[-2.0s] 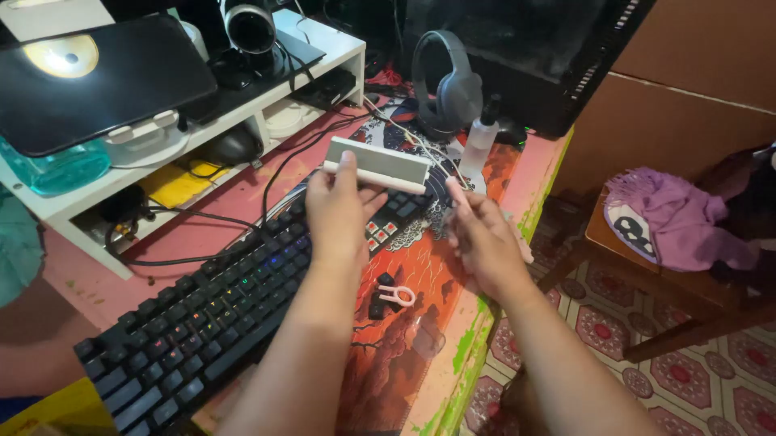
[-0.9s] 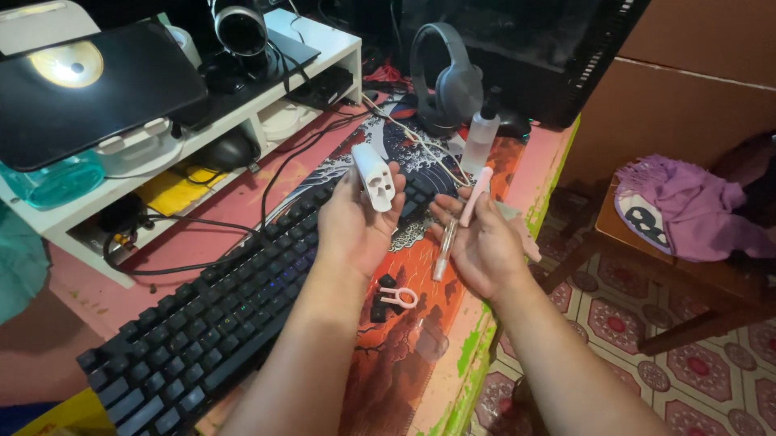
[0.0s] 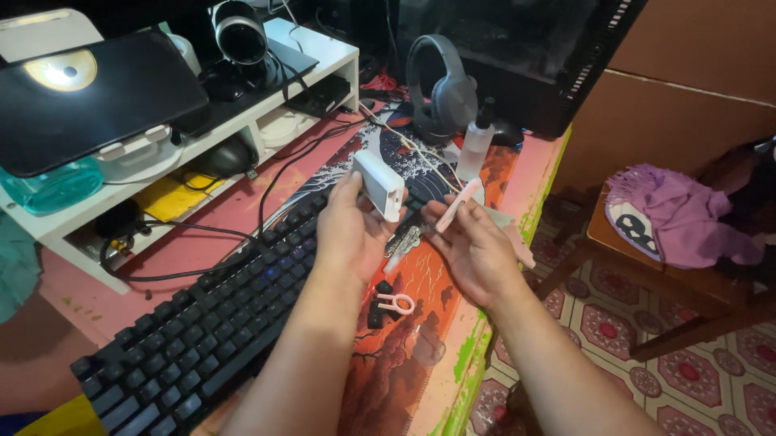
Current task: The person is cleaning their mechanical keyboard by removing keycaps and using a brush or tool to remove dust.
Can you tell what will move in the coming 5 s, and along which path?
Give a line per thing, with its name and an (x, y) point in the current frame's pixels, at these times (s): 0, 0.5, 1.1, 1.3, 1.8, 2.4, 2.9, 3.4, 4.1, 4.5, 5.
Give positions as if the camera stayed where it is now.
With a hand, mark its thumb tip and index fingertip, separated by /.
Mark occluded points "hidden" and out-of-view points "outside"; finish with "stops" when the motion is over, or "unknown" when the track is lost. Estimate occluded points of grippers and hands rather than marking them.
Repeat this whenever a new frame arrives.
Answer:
white keyboard cleaning brush: (378, 184) (376, 183) (406, 176) (439, 182) (432, 185) (406, 179) (369, 198) (362, 197) (378, 212) (395, 201) (413, 193)
pink cleaning pen: (457, 206) (424, 217) (401, 281) stops
left hand: (352, 175)/(364, 165) (352, 178)/(373, 171) (391, 176)/(357, 141) (427, 200)/(407, 150) (413, 190)/(386, 176) (352, 237)/(318, 193) (353, 289)/(318, 188) (356, 288)/(318, 187) (353, 287)/(322, 186) stops
right hand: (466, 206)/(451, 201) (426, 234)/(430, 226) (458, 217)/(437, 182) (475, 191)/(473, 184) (450, 208)/(484, 142) (397, 187)/(417, 147) (361, 215)/(374, 170) (358, 219)/(369, 164) (379, 234)/(377, 189) (390, 217)/(405, 175) (404, 201)/(422, 164)

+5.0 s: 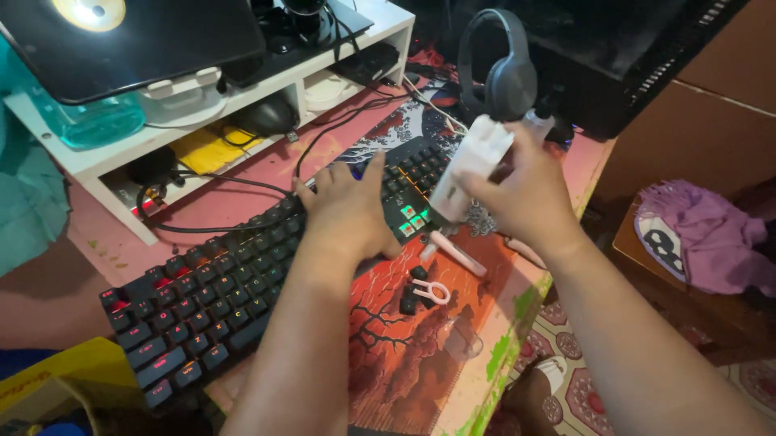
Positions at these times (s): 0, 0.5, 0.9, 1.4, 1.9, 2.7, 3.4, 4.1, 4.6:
white keyboard cleaning brush: (470, 168) (475, 158) (450, 135) (435, 153) (414, 168) (420, 176) (475, 124) (447, 163) (440, 178)
right hand: (461, 175)/(484, 138) (464, 163)/(491, 126) (442, 149)/(464, 110) (437, 173)/(440, 131) (414, 191)/(413, 150) (422, 198)/(412, 155) (464, 130)/(495, 93) (436, 178)/(460, 140) (429, 188)/(456, 136)

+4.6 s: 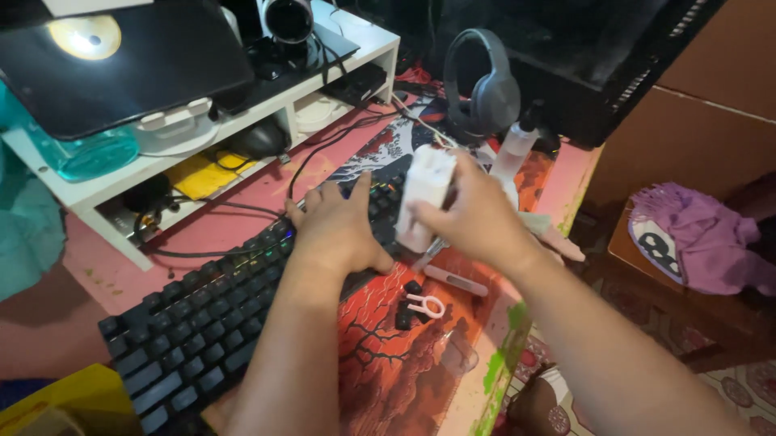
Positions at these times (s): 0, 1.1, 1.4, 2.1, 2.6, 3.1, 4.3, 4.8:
white keyboard cleaning brush: (424, 197) (421, 190) (410, 176) (453, 197) (462, 186) (440, 210) (502, 191) (508, 198)
left hand: (390, 273)/(362, 170) (363, 146)/(353, 141) (372, 151)/(360, 148) (375, 152)/(362, 152) (379, 155)/(365, 154) (382, 156)/(367, 156) (397, 208)/(383, 202) (411, 248)/(406, 202)
right hand: (414, 208)/(438, 157) (410, 197)/(438, 162) (395, 191)/(418, 160) (445, 210)/(471, 160) (453, 193)/(479, 163) (429, 224)/(454, 184) (517, 183)/(527, 177) (526, 191)/(528, 189)

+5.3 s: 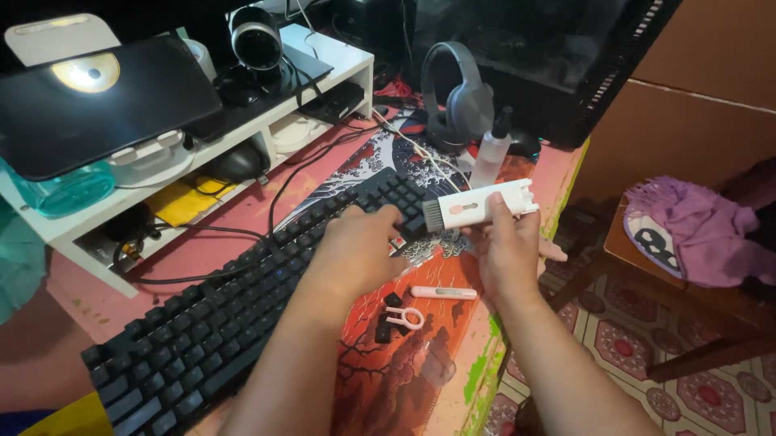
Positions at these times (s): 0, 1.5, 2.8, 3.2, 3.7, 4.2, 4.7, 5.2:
white keyboard cleaning brush: (483, 205) (431, 174) (385, 267) (368, 317) stops
slim clear spray vial: (421, 256) (421, 256) (470, 215) (465, 225) (433, 235) (436, 234) (450, 235) (424, 233)
left hand: (403, 267)/(396, 224) (353, 186)/(338, 175) (416, 237)/(416, 206) (430, 277)/(420, 252) (434, 221)/(439, 214) (365, 161)/(354, 168) (364, 167)/(353, 172) (333, 155)/(329, 161)
right hand: (500, 197)/(505, 194) (420, 179)/(447, 147) (474, 228)/(483, 194) (468, 244)/(478, 196) (439, 244)/(429, 234) (437, 245)/(438, 212) (453, 239)/(445, 210) (422, 239)/(419, 213)

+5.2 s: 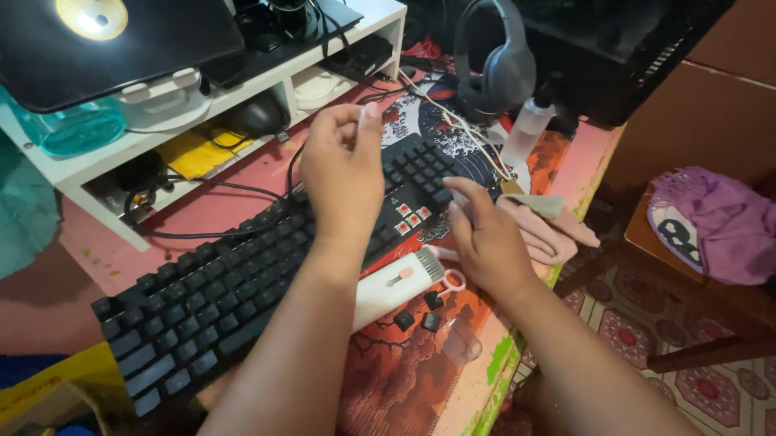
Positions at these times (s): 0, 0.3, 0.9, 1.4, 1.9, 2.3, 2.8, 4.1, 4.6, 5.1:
slim clear spray vial: (460, 203) (444, 213) (477, 193) (458, 205) (438, 206) (434, 207) (435, 203) (459, 190) (446, 191) (409, 212)
left hand: (371, 109)/(364, 117) (382, 114)/(377, 121) (390, 118)/(380, 124) (389, 118)/(381, 126) (390, 118)/(384, 127) (391, 119)/(385, 128) (390, 119)/(384, 128) (396, 126)/(389, 126) (387, 122)/(382, 126) (389, 124)/(382, 128)
right hand: (453, 210)/(452, 182) (438, 222)/(435, 196) (477, 196)/(466, 191) (448, 212)/(446, 185) (429, 219)/(432, 189) (432, 220)/(428, 190) (433, 219)/(430, 184) (457, 197)/(456, 165) (442, 197)/(438, 170) (405, 220)/(398, 200)

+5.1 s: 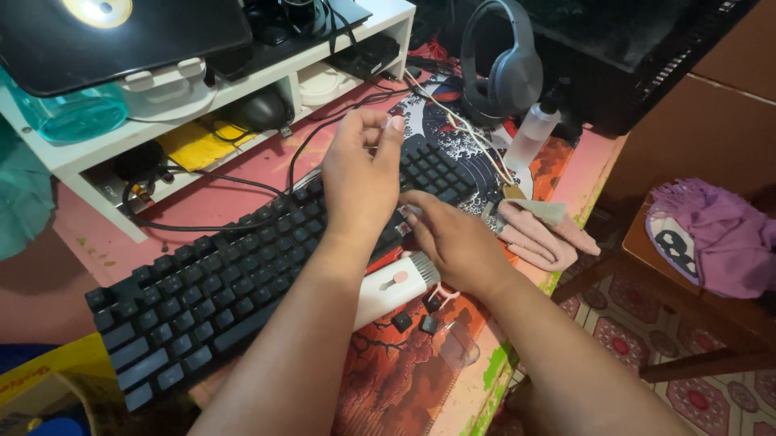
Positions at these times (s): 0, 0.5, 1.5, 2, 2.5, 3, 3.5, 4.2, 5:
slim clear spray vial: (413, 212) (447, 188) (451, 176) stops
left hand: (397, 121)/(390, 125) (426, 141)/(419, 138) (448, 164)/(442, 154) (449, 166)/(445, 158) stops
right hand: (409, 220)/(403, 199) (444, 199)/(453, 169) (450, 187)/(455, 171) (449, 186)/(455, 174) stops

